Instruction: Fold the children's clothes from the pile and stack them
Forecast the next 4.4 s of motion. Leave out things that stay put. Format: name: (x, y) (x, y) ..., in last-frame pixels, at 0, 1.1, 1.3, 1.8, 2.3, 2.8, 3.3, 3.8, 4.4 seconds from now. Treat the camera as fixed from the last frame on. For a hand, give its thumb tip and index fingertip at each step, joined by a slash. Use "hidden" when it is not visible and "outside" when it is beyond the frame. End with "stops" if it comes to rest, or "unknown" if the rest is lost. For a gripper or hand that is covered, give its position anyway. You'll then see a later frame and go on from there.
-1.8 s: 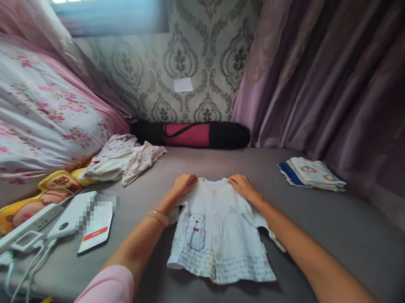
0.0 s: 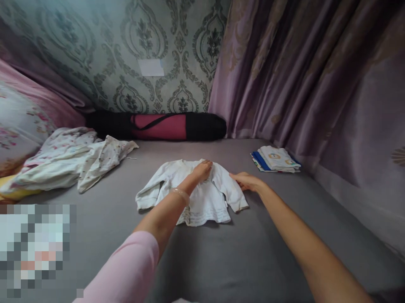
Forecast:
left hand: (210, 168)/(214, 167) (224, 176)/(215, 164) (225, 175)/(215, 163) (221, 175)/(215, 163) (221, 174)/(215, 164) (225, 176)/(215, 164) (186, 170)/(185, 161) (147, 195)/(138, 199) (121, 180)/(133, 175)
right hand: (227, 175)/(229, 183) (256, 173)/(258, 173) (256, 173)/(260, 174) (223, 168)/(221, 163) (222, 174)/(225, 167) (246, 176)/(247, 170) (246, 174)/(246, 169) (179, 168)/(174, 160) (167, 172)/(172, 163)

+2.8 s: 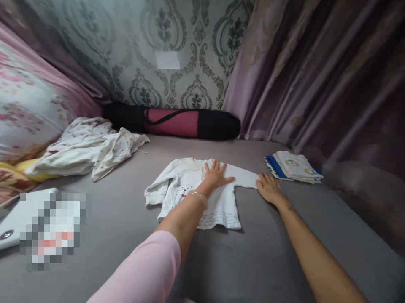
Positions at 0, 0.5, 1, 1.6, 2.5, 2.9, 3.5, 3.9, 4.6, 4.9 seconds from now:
left hand: (236, 179)/(226, 165) (196, 169)/(196, 160) (156, 190)/(147, 194) (132, 174)/(143, 169) unknown
right hand: (258, 181)/(259, 174) (258, 179)/(258, 173) (189, 166)/(183, 157) (176, 168)/(181, 160) (175, 169)/(181, 161) unknown

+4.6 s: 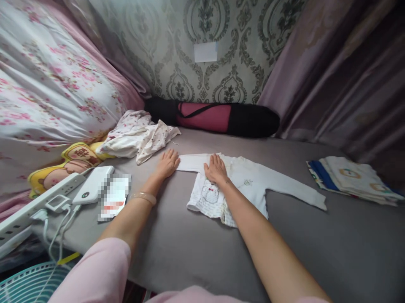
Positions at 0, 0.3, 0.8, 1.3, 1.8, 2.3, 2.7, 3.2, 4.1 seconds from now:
left hand: (179, 159)/(178, 153) (183, 168)/(180, 163) (192, 209)/(189, 199) (192, 201)/(193, 197) (187, 202)/(191, 198) (203, 184)/(208, 183) (219, 191)/(221, 178) (205, 212)/(213, 193) (227, 216)/(224, 218)
right hand: (205, 164)/(212, 156) (223, 161)/(221, 155) (276, 224)/(272, 214) (269, 231)/(265, 215) (280, 236)/(269, 219) (259, 197)/(251, 193) (239, 198)/(236, 183) (251, 249)/(241, 220) (242, 204)/(239, 207)

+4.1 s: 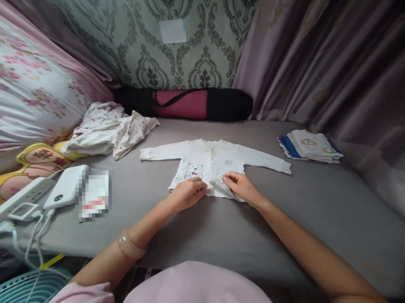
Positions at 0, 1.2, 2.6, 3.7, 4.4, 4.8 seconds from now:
left hand: (209, 191)/(207, 194) (184, 183)/(184, 182) (224, 160)/(227, 160) (236, 156)/(237, 148) (200, 147)/(204, 144) (193, 151)/(196, 145)
right hand: (221, 178)/(220, 182) (215, 188)/(210, 191) (231, 176)/(223, 172) (211, 200)/(207, 176) (195, 164)/(192, 152) (186, 161)/(193, 150)

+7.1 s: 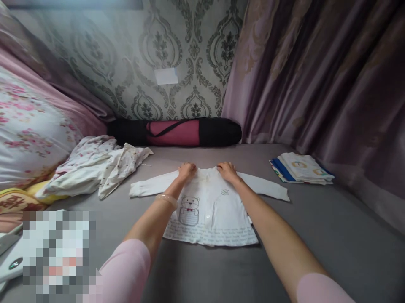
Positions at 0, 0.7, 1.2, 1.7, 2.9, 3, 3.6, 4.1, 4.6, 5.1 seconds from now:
left hand: (195, 168)/(195, 168) (202, 174)/(198, 167) (211, 176)/(212, 168) (229, 181)/(230, 174) (234, 188)/(235, 173) (228, 183)/(228, 169) (201, 171)/(196, 169) (196, 177)/(198, 172) (201, 181)/(204, 171) (203, 182)/(202, 174)
right hand: (219, 167)/(217, 167) (210, 174)/(215, 166) (246, 168)/(243, 166) (276, 190)/(278, 188) (237, 157)/(238, 158) (235, 158)/(236, 158) (227, 161)/(221, 161) (238, 164)/(233, 163) (205, 182)/(205, 172) (207, 183)/(212, 173)

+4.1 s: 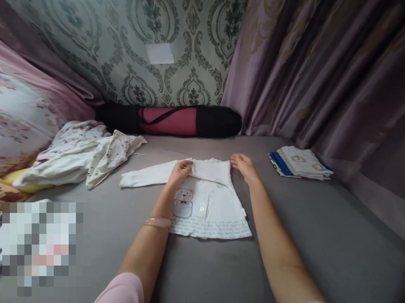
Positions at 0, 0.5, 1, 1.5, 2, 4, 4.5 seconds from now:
left hand: (191, 168)/(194, 163) (197, 172)/(201, 163) (199, 174)/(198, 165) (198, 174)/(194, 164) (199, 171)/(195, 161) (120, 162)/(116, 164) (137, 145)/(134, 149)
right hand: (236, 156)/(231, 155) (201, 174)/(201, 164) (203, 175)/(208, 165) (220, 173)/(226, 165) (219, 168)/(222, 158) (170, 173)/(175, 162) (163, 176)/(175, 162)

